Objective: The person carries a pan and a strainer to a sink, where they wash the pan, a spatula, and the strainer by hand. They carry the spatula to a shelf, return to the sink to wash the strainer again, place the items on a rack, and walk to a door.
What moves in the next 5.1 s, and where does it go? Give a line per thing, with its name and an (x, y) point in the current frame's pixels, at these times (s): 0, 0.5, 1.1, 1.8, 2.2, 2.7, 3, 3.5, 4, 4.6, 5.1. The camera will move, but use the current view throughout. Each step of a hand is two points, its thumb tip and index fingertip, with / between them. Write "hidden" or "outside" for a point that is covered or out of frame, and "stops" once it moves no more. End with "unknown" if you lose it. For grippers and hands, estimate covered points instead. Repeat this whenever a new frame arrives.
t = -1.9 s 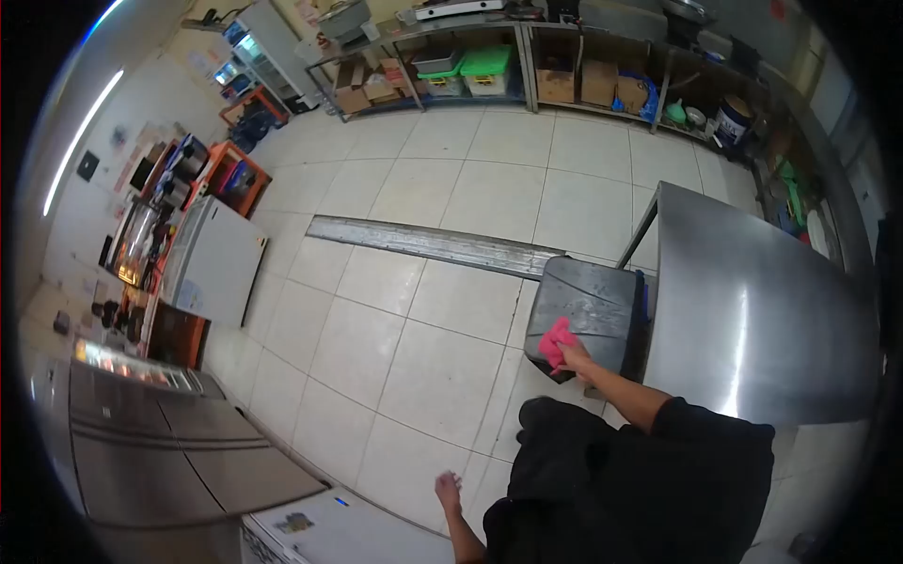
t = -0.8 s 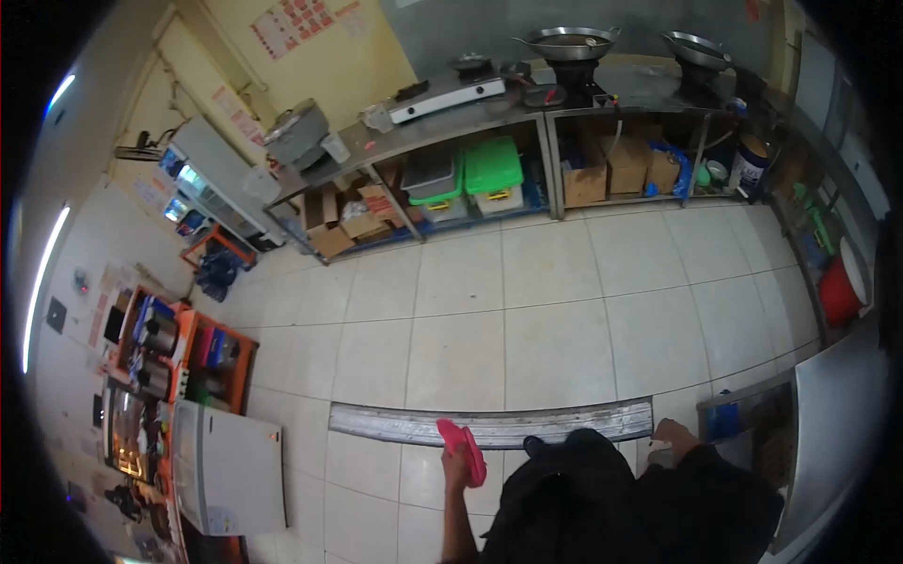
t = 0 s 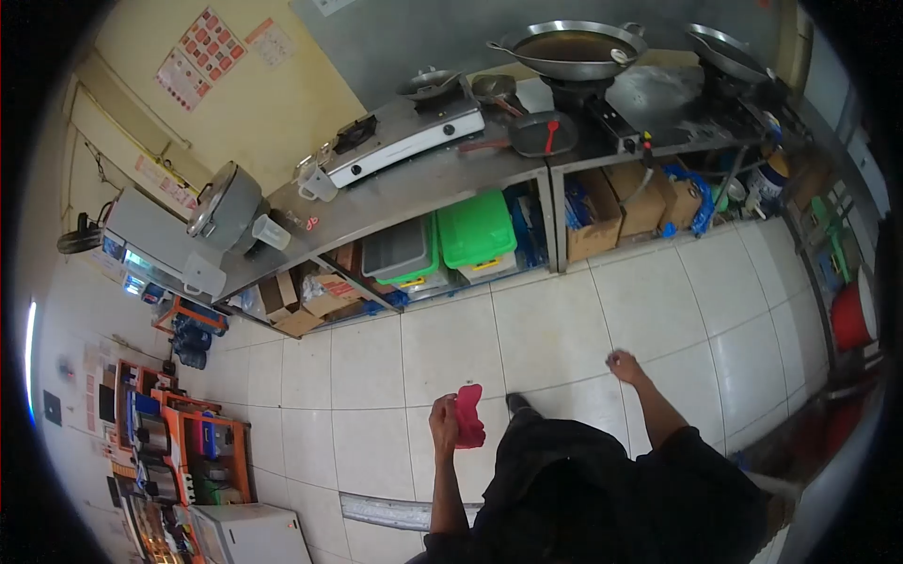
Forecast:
pink cloth: (468, 416) (426, 244) (454, 147) (494, 184) (524, 233) (530, 317) (537, 414) (488, 538) outside outside hidden
square black grill pan: (542, 135) (542, 135) (542, 135) (542, 144) (531, 173) (533, 217) (550, 291) (588, 462) outside outside hidden
red spatula: (550, 134) (550, 134) (550, 134) (530, 154) (519, 165) (548, 236) (568, 296) (599, 416) outside outside hidden
metal strainers with handles: (494, 89) (494, 89) (494, 89) (495, 87) (519, 123) (532, 189) (555, 280) (584, 496) outside outside hidden
left hand: (448, 398)/(454, 398) (424, 223)/(423, 225) (478, 144)/(480, 129) (506, 172)/(510, 179) (532, 210)/(538, 215) (544, 291)/(555, 288) (552, 393)/(563, 388) (512, 541)/(532, 534) outside outside unknown
right hand: (608, 361)/(610, 361) (543, 234)/(543, 235) (501, 105)/(515, 92) (495, 106)/(499, 108) (524, 166)/(530, 167) (527, 260)/(550, 249) (538, 366)/(571, 346) (514, 531)/(535, 520) outside outside unknown

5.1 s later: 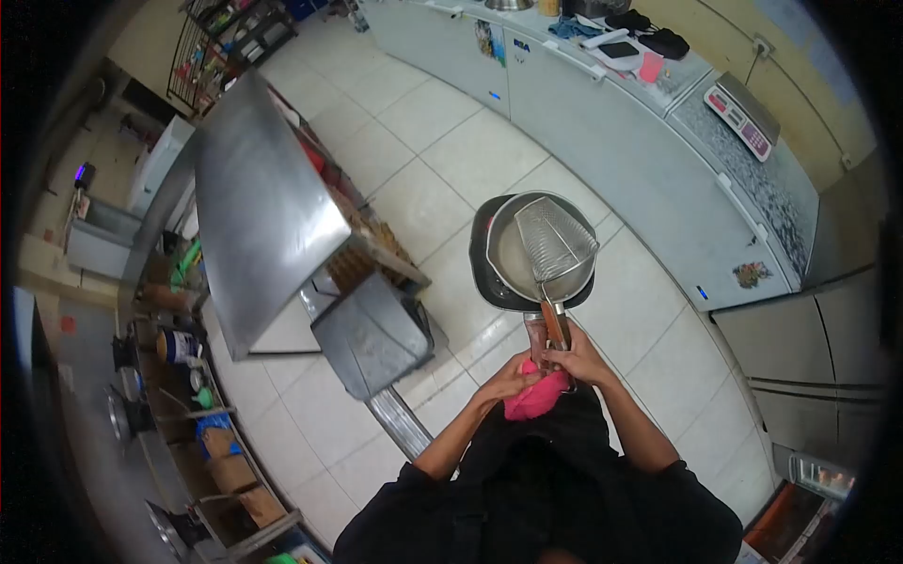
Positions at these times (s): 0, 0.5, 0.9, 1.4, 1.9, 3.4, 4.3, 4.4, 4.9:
pink cloth: (536, 395) (519, 172) (432, 87) (389, 42) (350, 29) (288, 10) outside outside outside
square black grill pan: (522, 259) (461, 89) (389, 53) (358, 27) (317, 29) (282, 5) outside outside outside
red spatula: (459, 258) (457, 84) (386, 54) (357, 30) (315, 32) (282, 5) outside outside outside
metal strainers with handles: (543, 247) (532, 56) (477, 41) (416, 23) (355, 15) outside outside outside outside
left hand: (547, 375)/(553, 356) (515, 156)/(516, 155) (425, 78)/(429, 81) (383, 37)/(387, 41) (343, 28)/(345, 32) (287, 9)/(289, 10) outside outside outside
right hand: (548, 354)/(547, 323) (541, 87)/(536, 81) (472, 49)/(476, 49) (417, 16)/(422, 16) (356, 8)/(360, 7) outside outside outside outside

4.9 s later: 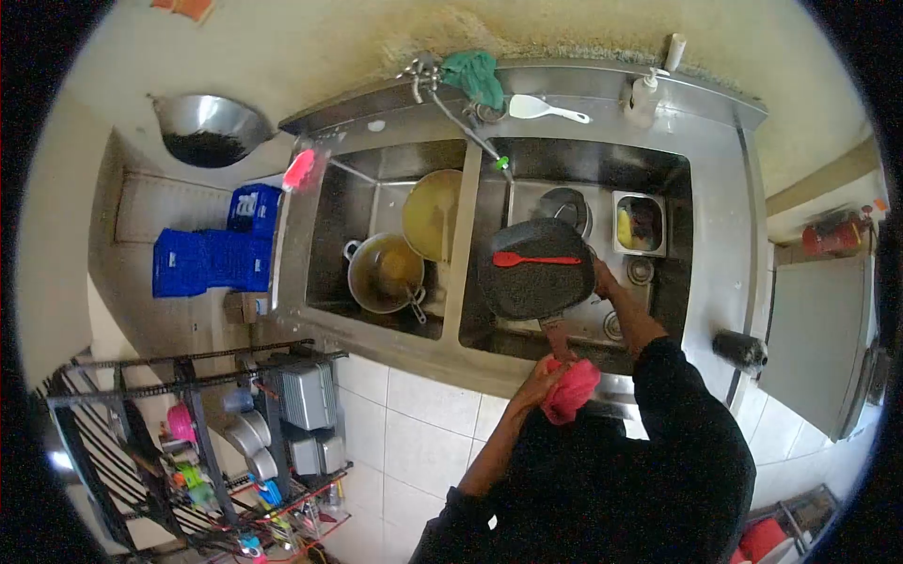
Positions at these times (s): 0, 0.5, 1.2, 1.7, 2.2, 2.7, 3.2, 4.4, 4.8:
pink cloth: (569, 389) (557, 353) (537, 361) (487, 393) (470, 406) (509, 418) (611, 484) outside outside
square black grill pan: (536, 268) (537, 245) (533, 286) (535, 269) (543, 278) stops
red spatula: (533, 259) (535, 229) (528, 275) (524, 255) (525, 265) (542, 272) stops
left hand: (569, 363)/(571, 357) (554, 322)/(556, 320) (533, 332)/(546, 337) (479, 366)/(492, 364) (467, 384)/(483, 385) (509, 394)/(529, 397) (601, 489)/(597, 475) (730, 563)/(732, 562) (760, 541)/(764, 535)
right hand: (575, 275)/(574, 259) (582, 281)/(583, 282) (526, 339)/(520, 330) (529, 311)/(539, 314) (566, 337)/(576, 324) (548, 391)/(546, 368) (612, 498)/(620, 492) outside unknown

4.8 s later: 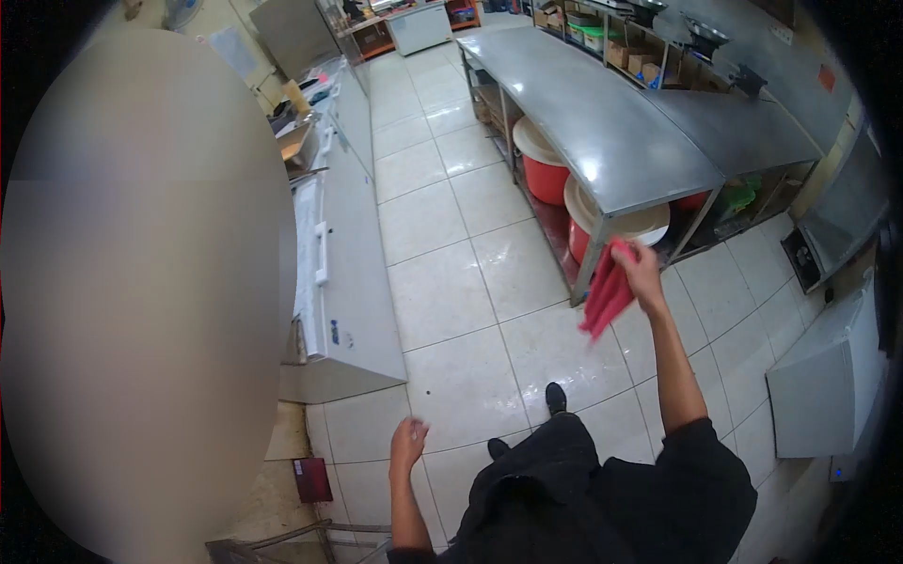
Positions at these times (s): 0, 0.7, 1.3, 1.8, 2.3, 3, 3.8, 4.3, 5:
pink cloth: (610, 289) (606, 193) hidden hidden hidden hidden hidden hidden hidden
left hand: (426, 426)/(419, 423) (517, 537)/(519, 540) outside outside outside outside outside outside outside
right hand: (617, 250)/(616, 244) (540, 356)/(536, 351) (438, 555)/(433, 550) outside outside outside outside stops

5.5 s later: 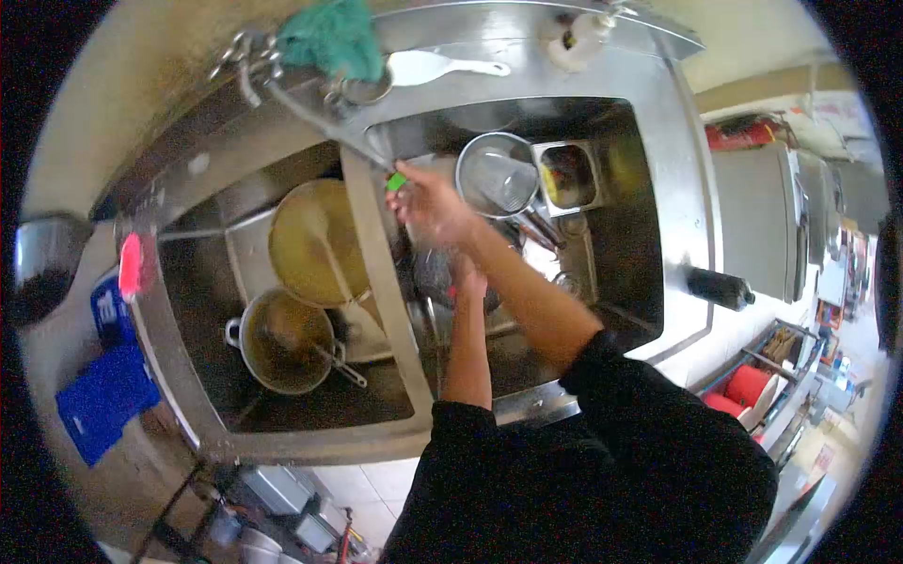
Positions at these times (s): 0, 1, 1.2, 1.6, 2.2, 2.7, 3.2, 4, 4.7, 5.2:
square black grill pan: (449, 271) (465, 260) (465, 260) (465, 260) (465, 260) (465, 260) (472, 266) (485, 287) stops
red spatula: (454, 292) (466, 273) (469, 271) (444, 274) (499, 303) (504, 297) (471, 341) (491, 363) (491, 371) (489, 377)
yellow sponge: (550, 179) (549, 176) (564, 168) (539, 239) (506, 245) (514, 260) (549, 314) (579, 201) (544, 160) (559, 159)
left hand: (463, 242)/(468, 232) (479, 257)/(481, 256) (471, 261)/(477, 261) (454, 267)/(444, 272) (506, 289)/(514, 302) (508, 289)/(512, 304) (478, 319)/(483, 328) (509, 352)/(510, 356) (523, 374)/(504, 369) (525, 383)/(506, 374)
right hand: (404, 164)/(391, 182) (550, 178)/(551, 173) (570, 171)/(562, 167) (548, 243)/(534, 228) (487, 236)/(499, 241) (503, 246)/(507, 259) (535, 311)/(537, 306) (570, 182)/(578, 170) (541, 172)/(540, 164) (558, 169)/(553, 161)

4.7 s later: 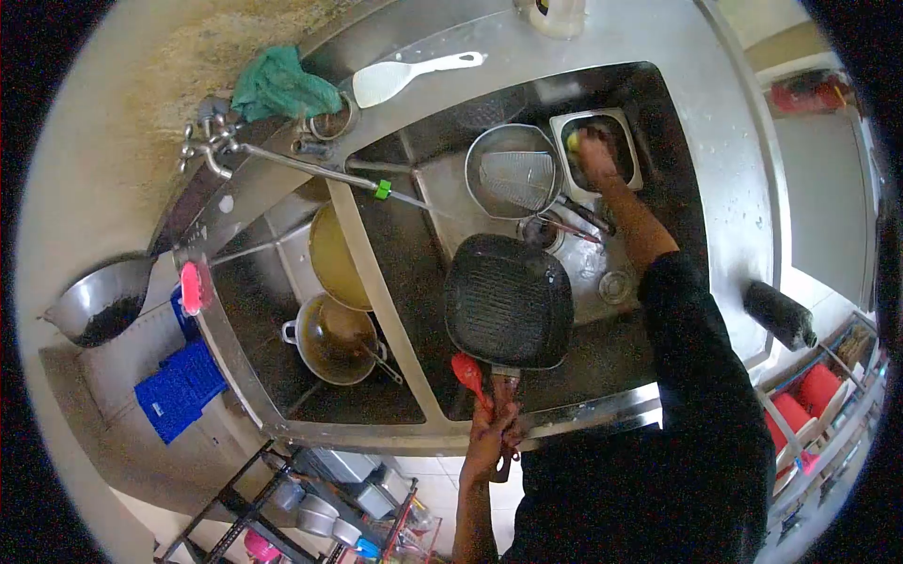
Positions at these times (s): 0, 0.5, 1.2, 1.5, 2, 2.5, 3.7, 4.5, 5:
square black grill pan: (509, 302) (507, 301) (487, 303) (449, 300) (494, 286) (496, 288) (562, 307) (521, 260) (526, 285)
red spatula: (483, 399) (478, 405) (456, 415) (426, 422) (453, 409) (453, 421) (505, 434) (491, 405) (506, 416)
yellow sponge: (577, 142) (580, 146) (440, 295) (507, 369) (542, 321) (581, 263) hidden (520, 304) (542, 300)
left hand: (514, 407)/(501, 396) (513, 417)/(500, 403) (495, 433)/(470, 420) (466, 434)/(446, 418) (480, 435)/(460, 425) (467, 446)/(449, 437) (512, 456)/(498, 419) (519, 423)/(517, 405) (521, 440)/(494, 404)
right hand: (577, 156)/(576, 146) (583, 159)/(578, 148) (443, 310)/(430, 279) (509, 394)/(484, 366) (487, 312)/(458, 307) (616, 231)/(553, 228) (583, 324)/(558, 317) (539, 289)/(529, 279) (574, 300)/(576, 286)

